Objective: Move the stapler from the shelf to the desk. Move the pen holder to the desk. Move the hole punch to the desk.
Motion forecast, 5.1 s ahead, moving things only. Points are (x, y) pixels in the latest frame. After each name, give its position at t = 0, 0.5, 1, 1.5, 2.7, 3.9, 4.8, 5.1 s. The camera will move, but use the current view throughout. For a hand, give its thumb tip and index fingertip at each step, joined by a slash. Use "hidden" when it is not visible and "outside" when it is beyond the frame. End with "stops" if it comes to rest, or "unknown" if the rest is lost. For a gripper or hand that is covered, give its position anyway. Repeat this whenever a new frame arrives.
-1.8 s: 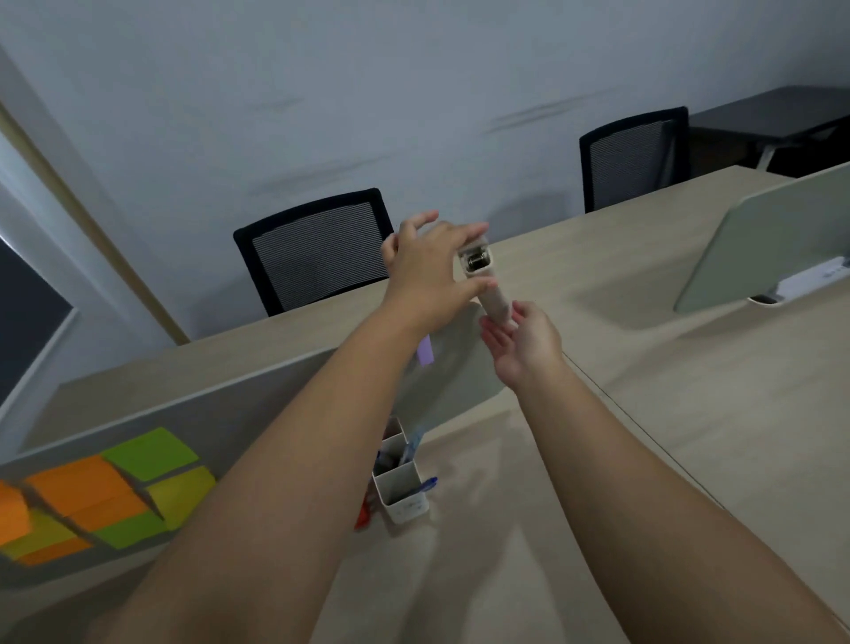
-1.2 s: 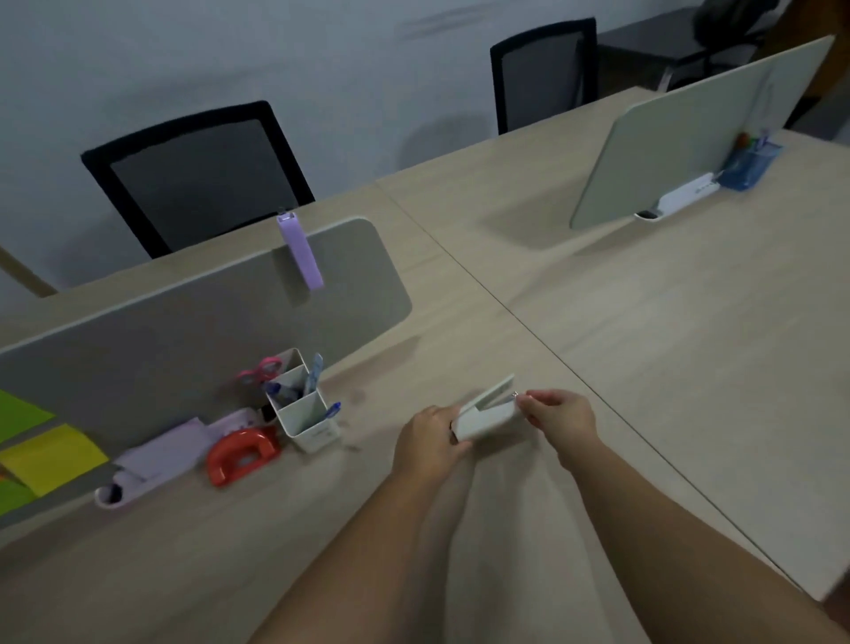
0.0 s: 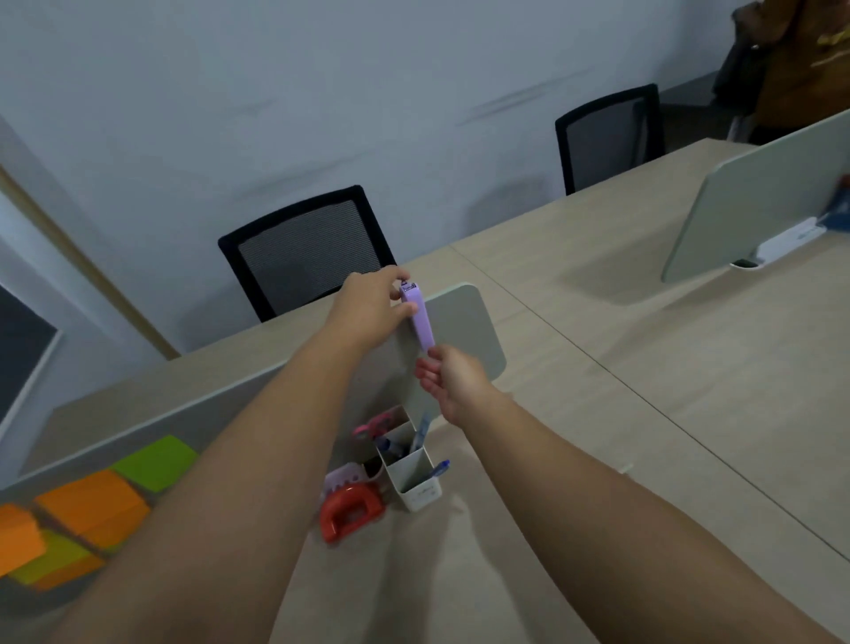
purple stapler: (418, 316) (475, 329) (656, 574) (642, 556) (643, 549) stops
white pen holder: (406, 462) (406, 462) (406, 462) (406, 462) (445, 449) (690, 451) (680, 449) (680, 449)
left hand: (411, 303)/(407, 275) (465, 354)/(449, 321) (638, 610)/(637, 566) (625, 593)/(606, 558) (446, 486)/(447, 459) (642, 497)/(624, 463) (337, 547)/(334, 510) (347, 559)/(352, 527)
right hand: (432, 358)/(429, 356) (497, 314)/(497, 316) (692, 562)/(696, 574) (679, 550)/(686, 549) (479, 460)/(461, 455) (755, 483)/(775, 457) (369, 514)/(363, 507) (386, 522)/(384, 507)

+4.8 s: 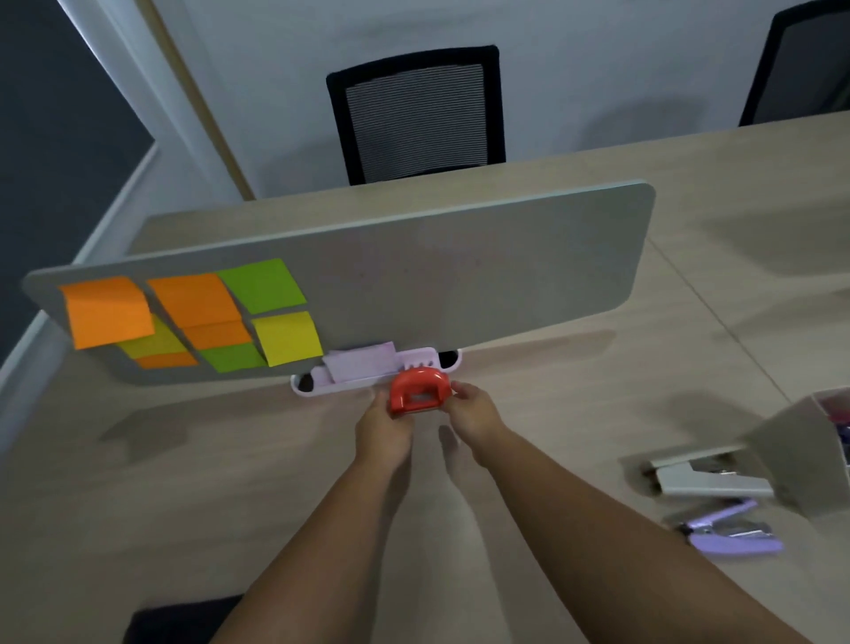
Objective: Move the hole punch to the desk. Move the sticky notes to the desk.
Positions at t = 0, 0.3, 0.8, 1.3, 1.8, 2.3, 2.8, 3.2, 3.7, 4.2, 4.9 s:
red hole punch: (420, 390) (436, 406) (660, 505) (840, 581) (840, 568) stops
lilac sticky note pad: (360, 363) (360, 363) (360, 363) (360, 363) (360, 363) (360, 363) (360, 363) (359, 366) (386, 452) (494, 491) (728, 603)
left hand: (406, 420)/(408, 386) (414, 434)/(422, 407) (643, 541)/(635, 518) (843, 620)/(836, 598) (750, 596)/(741, 556) (446, 493)/(438, 469) (333, 390)/(324, 373) (335, 371)/(332, 367) (347, 460)/(347, 448) (467, 513)/(457, 495) (721, 640)/(725, 637)
right hand: (444, 401)/(437, 393) (459, 413)/(459, 399) (704, 532)/(706, 508) outside outside (532, 499)/(510, 484) (395, 378)/(410, 361) (380, 367)/(381, 359) (409, 458)/(402, 454) (534, 499)/(537, 480) outside/(810, 622)

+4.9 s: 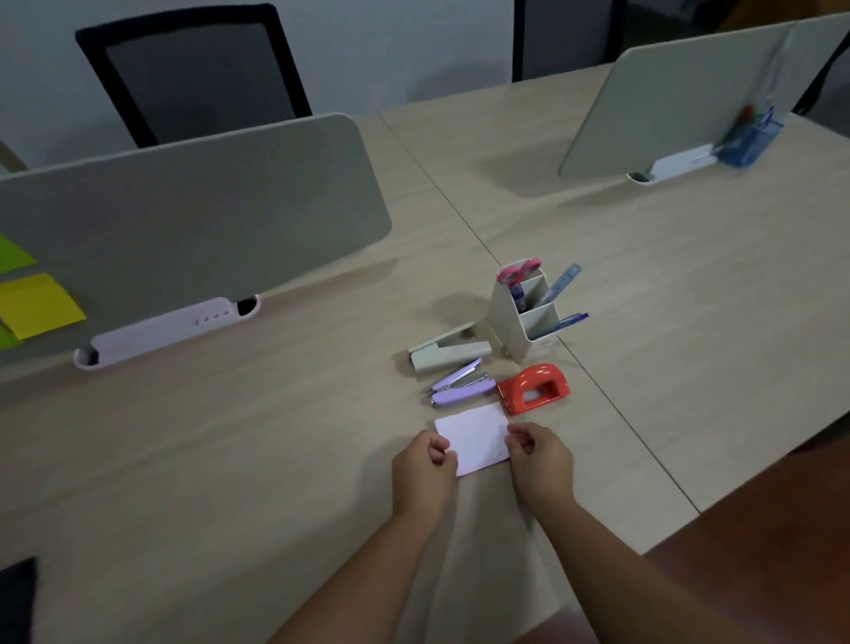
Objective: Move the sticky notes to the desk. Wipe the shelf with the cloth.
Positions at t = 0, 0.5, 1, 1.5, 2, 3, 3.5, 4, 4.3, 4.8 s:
black cloth: (16, 601) (16, 601) (16, 601) (67, 616) (77, 631) (147, 380) (204, 257) (234, 221) (159, 222) (304, 179)
left hand: (450, 457)/(450, 453) (423, 450)/(425, 452) (166, 561)/(167, 556) outside outside outside outside outside outside/(17, 177) (67, 157)/(94, 161)
right hand: (512, 440)/(509, 428) (495, 431)/(492, 425) (263, 495)/(250, 496) (20, 605)/(56, 558) outside/(2, 588) (83, 402)/(91, 386) (95, 233)/(113, 234) (153, 218)/(154, 204) (100, 227)/(72, 204) (241, 183)/(242, 169)

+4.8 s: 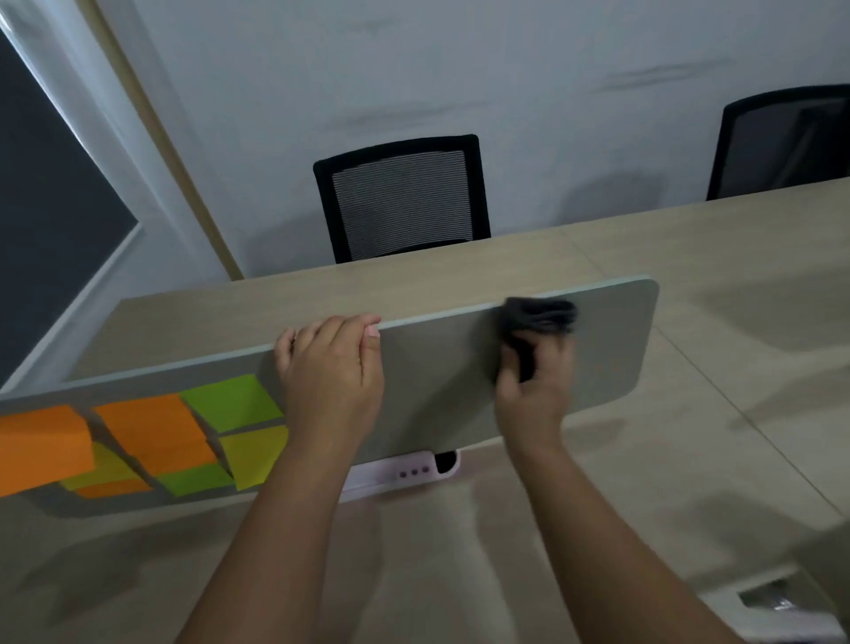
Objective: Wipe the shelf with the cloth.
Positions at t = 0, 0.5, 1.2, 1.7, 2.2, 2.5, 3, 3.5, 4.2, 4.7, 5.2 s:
black cloth: (535, 323) (610, 317) (411, 384) (351, 420) (397, 412) (444, 421) (504, 376) (568, 322) (608, 381) (647, 366) (526, 410)
left hand: (364, 328)/(377, 323) (435, 316)/(440, 303) (241, 379)/(244, 337) (247, 401)/(240, 339) (324, 392)/(325, 327) (359, 385)/(357, 319) (419, 358)/(425, 310) (463, 348)/(468, 302) (461, 349)/(466, 301) (476, 350)/(479, 297) (476, 351)/(482, 297)
right hand: (512, 349)/(516, 333) (577, 339)/(582, 327) (415, 402)/(409, 384) (383, 428)/(378, 425) (432, 411)/(429, 417) (456, 428)/(451, 433) (519, 384)/(508, 390) (579, 334)/(568, 334) (601, 411)/(592, 394) (631, 378)/(637, 362) (515, 425)/(511, 411)

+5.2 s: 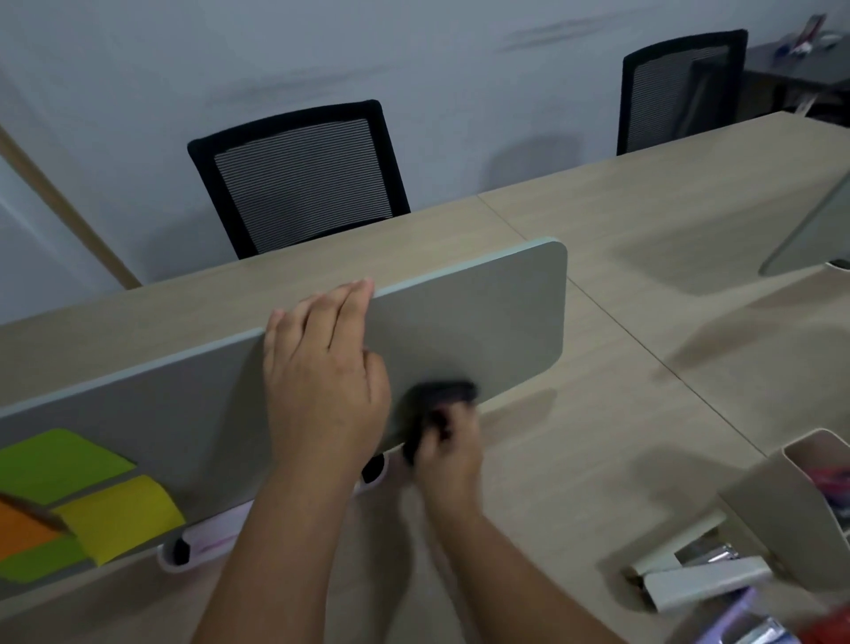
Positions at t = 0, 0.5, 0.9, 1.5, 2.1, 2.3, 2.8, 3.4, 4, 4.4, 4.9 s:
black cloth: (436, 406) (348, 390) (380, 327) (384, 487) outside outside outside (165, 606) outside outside outside
left hand: (356, 352)/(358, 284) (258, 354)/(283, 305) (208, 363)/(238, 310) (306, 560)/(326, 560) outside outside outside outside outside outside outside
right hand: (434, 420)/(428, 405) (352, 432)/(329, 410) (362, 375)/(344, 341) (361, 532)/(355, 476) outside outside outside outside outside outside outside

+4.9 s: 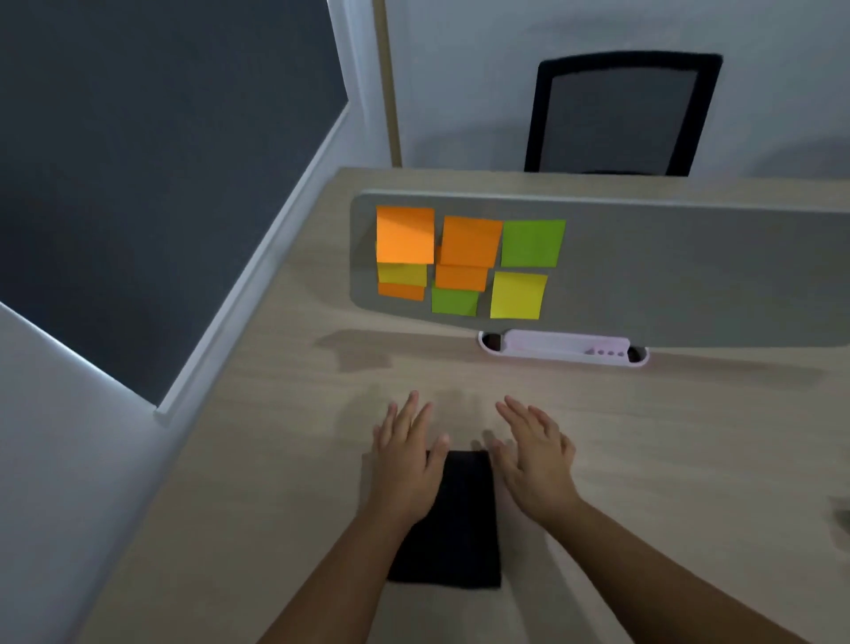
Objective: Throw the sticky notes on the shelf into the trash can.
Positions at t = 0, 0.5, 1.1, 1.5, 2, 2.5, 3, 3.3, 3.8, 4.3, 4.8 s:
orange sticky notes: (467, 252) (467, 252) (464, 273) (464, 272) (470, 254) (462, 265) (466, 297) (420, 246) (400, 251) (404, 272) (402, 276)
yellow and green sticky notes: (518, 295) (518, 295) (532, 281) (536, 267) (530, 260) (537, 317) (518, 322) (479, 318) (451, 316) (449, 317) (454, 325)
left hand: (442, 435)/(429, 402) (456, 305)/(448, 300) (454, 266)/(438, 272) (455, 265)/(438, 268) (465, 247)/(451, 249) (448, 272)/(445, 284) (451, 297)/(427, 286) (404, 254)/(397, 251) (385, 255)/(360, 241) (392, 278)/(389, 278) (390, 279)/(376, 273)
right hand: (494, 439)/(498, 403) (537, 300)/(540, 302) (548, 282)/(549, 282) (554, 270)/(558, 271) (543, 260)/(562, 255) (551, 324)/(559, 307) (526, 329)/(530, 314) (493, 321)/(496, 307) (466, 317)/(479, 312) (462, 316)/(480, 308) (465, 319)/(473, 310)

